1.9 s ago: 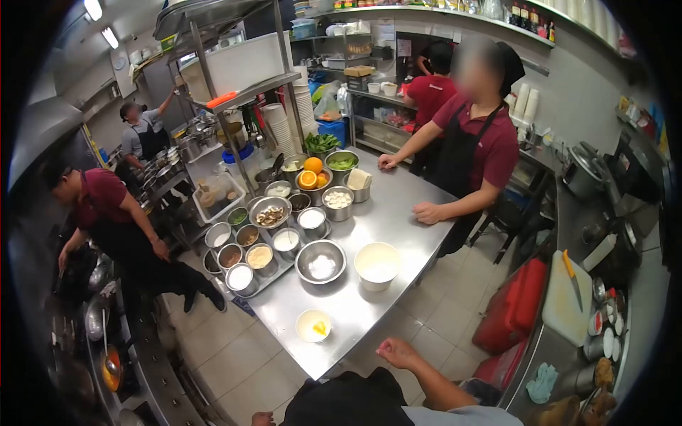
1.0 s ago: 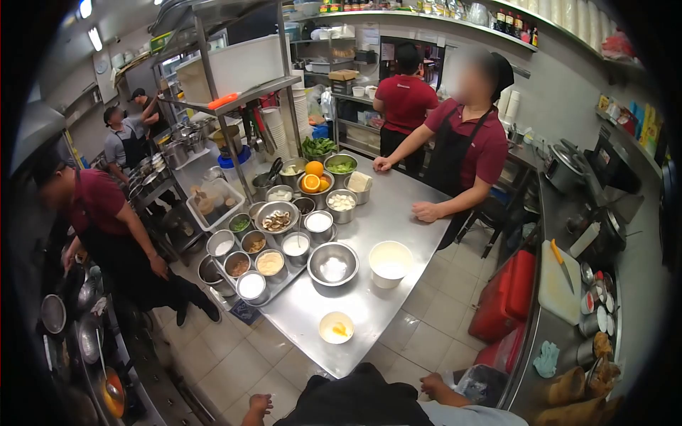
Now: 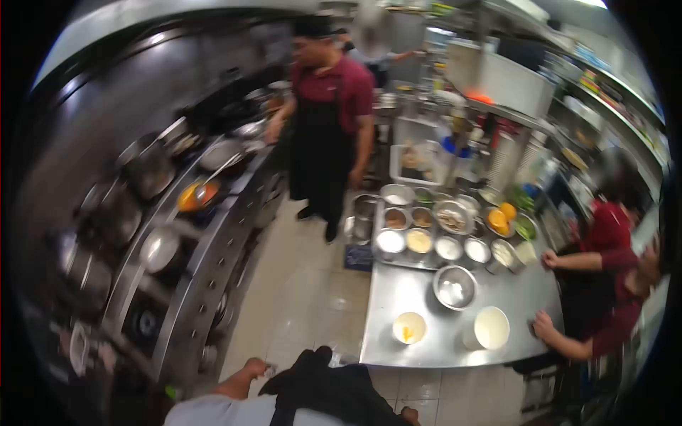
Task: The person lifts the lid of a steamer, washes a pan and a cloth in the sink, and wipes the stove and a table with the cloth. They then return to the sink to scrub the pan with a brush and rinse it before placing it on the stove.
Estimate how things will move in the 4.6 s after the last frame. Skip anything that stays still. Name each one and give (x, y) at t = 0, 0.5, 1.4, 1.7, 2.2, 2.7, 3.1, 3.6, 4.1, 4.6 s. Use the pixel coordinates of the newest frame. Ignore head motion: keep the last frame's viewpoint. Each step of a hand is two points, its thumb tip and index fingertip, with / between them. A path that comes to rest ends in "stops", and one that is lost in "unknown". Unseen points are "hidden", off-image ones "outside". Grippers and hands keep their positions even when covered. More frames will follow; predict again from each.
left hand: (272, 361)/(268, 363) (251, 382)/(248, 386) (190, 360)/(190, 364) (197, 367)/(198, 371) (204, 366)/(205, 369) (215, 361)/(216, 364) (221, 356)/(222, 360) (228, 352)/(226, 355) (286, 335)/(283, 337) (318, 320)/(315, 321)
right hand: (395, 415)/(400, 411) (380, 387)/(390, 384) (335, 363)/(335, 365) (328, 375)/(328, 379) (325, 384)/(326, 385) (348, 387)/(351, 390) (361, 390)/(369, 397) (459, 355)/(484, 358) (479, 348)/(495, 342) (478, 345)/(497, 341)

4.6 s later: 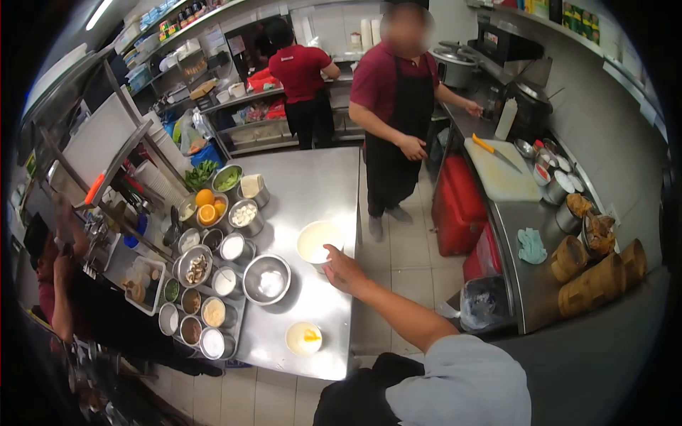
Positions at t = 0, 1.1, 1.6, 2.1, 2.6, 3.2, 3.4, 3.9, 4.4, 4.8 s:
left hand: (304, 410)/(307, 411) (288, 400)/(293, 406) outside unknown
right hand: (327, 265)/(327, 244) (317, 270)/(312, 253) (259, 377)/(250, 355) outside outside outside outside outside outside (362, 407)/(364, 405)

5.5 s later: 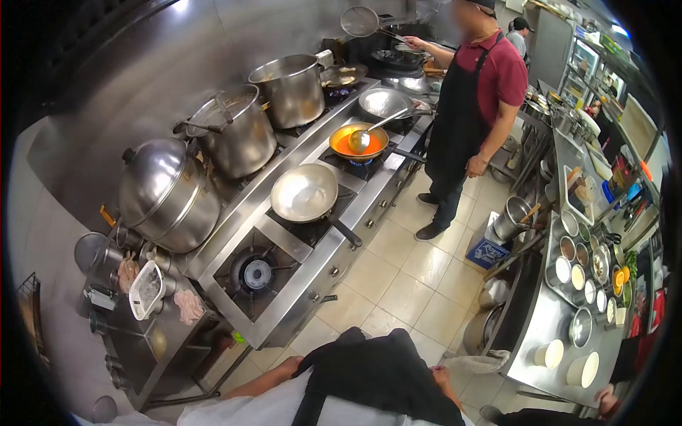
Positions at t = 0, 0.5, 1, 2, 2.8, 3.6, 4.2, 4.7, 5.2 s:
pale pink cloth: (189, 306) (189, 306) (189, 306) (172, 316) (153, 370) (136, 349) (146, 348) (152, 351) (158, 355)
left hand: (308, 363)/(309, 365) (292, 355)/(293, 361) (282, 369)/(289, 370) (178, 319)/(172, 312) (151, 365)/(144, 366) (129, 347)/(130, 345) (150, 349)/(143, 341) (166, 351)/(166, 348) (159, 353)/(161, 350)
right hand: (430, 366)/(430, 369) (413, 382)/(414, 385) (421, 362)/(424, 364) (287, 314)/(290, 310) (221, 319)/(222, 313) (127, 345)/(133, 341) (145, 353)/(144, 353) (170, 355)/(171, 354) (162, 353)/(162, 349)

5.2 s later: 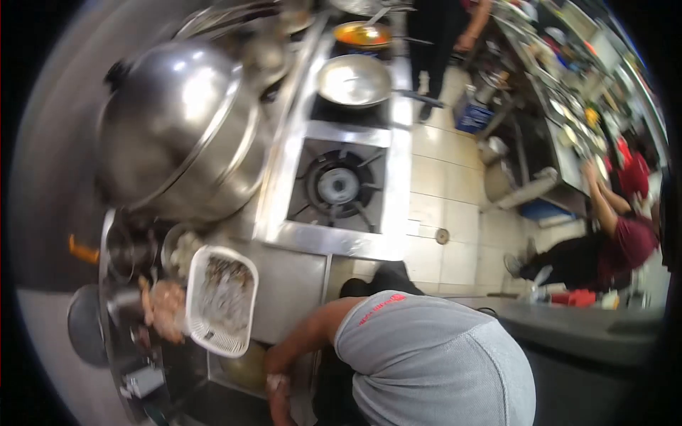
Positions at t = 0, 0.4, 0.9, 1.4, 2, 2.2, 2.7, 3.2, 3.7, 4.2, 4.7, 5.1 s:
pale pink cloth: (276, 381) (298, 315) (354, 126) (347, 125) (344, 133) (352, 137) (304, 127) (285, 174) (302, 224) (303, 231) (394, 123) (392, 172)
left hand: (281, 377)/(278, 370) (274, 369)/(276, 368) (270, 387)/(272, 387) (335, 371)/(338, 374) (375, 378)/(381, 372) (377, 376)/(383, 372) (377, 371)/(382, 366) (392, 371)/(394, 370) (381, 376)/(384, 372) (379, 381)/(385, 377) (348, 360)/(350, 361) (347, 361)/(348, 361)
right hand: (283, 373)/(276, 369) (317, 326)/(296, 325) (354, 129)/(352, 120) (354, 131)/(349, 128) (351, 135)/(347, 133) (348, 136)/(343, 134) (309, 126)/(309, 126) (290, 171)/(290, 172) (321, 240)/(317, 241) (316, 245)/(307, 242) (394, 135)/(392, 134) (401, 169)/(394, 167)

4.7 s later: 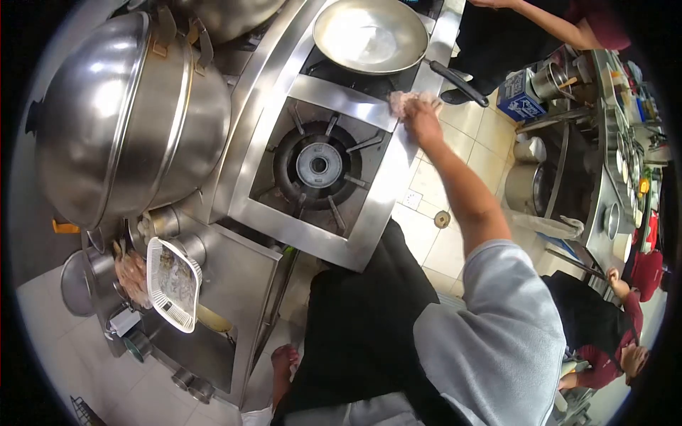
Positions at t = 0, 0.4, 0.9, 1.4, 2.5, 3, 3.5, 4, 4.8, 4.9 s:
pale pink cloth: (410, 104) (384, 173) (417, 86) (382, 175) (379, 176) (421, 86) (398, 55) (282, 67) (433, 21) (434, 19)
silver frying pan with black handle: (371, 35) (371, 35) (371, 35) (371, 35) (371, 35) (365, 37) (307, 189) (307, 177) (309, 157) (312, 145)
left hand: (288, 344)/(291, 344) (290, 340)/(292, 340) (313, 340)/(316, 342) (331, 336)/(334, 339) (464, 104)/(454, 112) (449, 92)/(440, 96) (392, 264)/(389, 269) (396, 245)/(397, 253) (367, 247)/(362, 258) (363, 239)/(356, 249)
right hand: (405, 121)/(403, 117) (397, 174)/(390, 166) (426, 81)/(424, 73) (401, 180)/(389, 169) (398, 190)/(384, 175) (437, 96)/(428, 90) (407, 40)/(395, 41) (290, 70)/(282, 66) (444, 17)/(442, 11) (444, 17)/(443, 10)

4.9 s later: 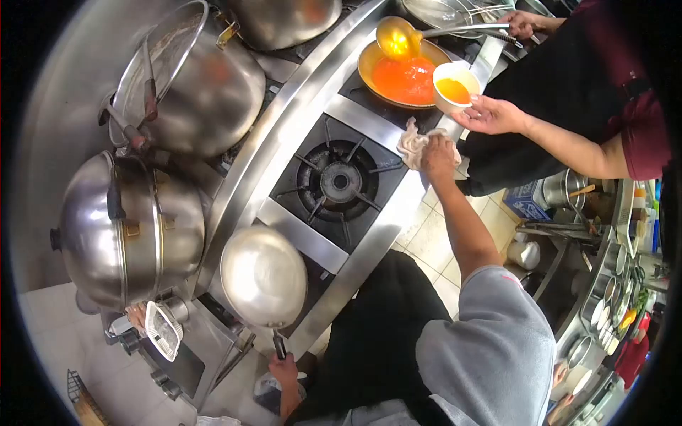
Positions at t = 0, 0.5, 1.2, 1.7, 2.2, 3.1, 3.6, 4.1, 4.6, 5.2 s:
pale pink cloth: (419, 146) (327, 308) (365, 355) (210, 395) (207, 375) hidden hidden hidden hidden hidden
silver frying pan with black handle: (263, 277) (315, 188) (328, 182) (328, 182) (328, 182) (328, 182) (328, 182) (328, 182) hidden hidden
small white paper cup: (455, 87) (455, 87) (455, 87) (455, 87) (455, 87) (455, 87) (455, 87) (455, 87) (568, 378) (553, 405)
left hand: (289, 351)/(284, 355) (312, 277)/(300, 274) (359, 364)/(354, 337) (208, 393)/(202, 389) (281, 369)/(279, 366) (357, 354)/(361, 350) (414, 366)/(415, 360) (472, 383)/(475, 376) (513, 365)/(515, 359) (552, 373)/(552, 369)
right hand: (429, 148)/(432, 136) (334, 314)/(326, 307) (361, 365)/(359, 357) (387, 365)/(388, 354) (460, 339)/(459, 339) (432, 371)/(433, 370) (452, 387)/(449, 387) (550, 392)/(543, 390) (562, 386)/(556, 387) (548, 412)/(543, 413)

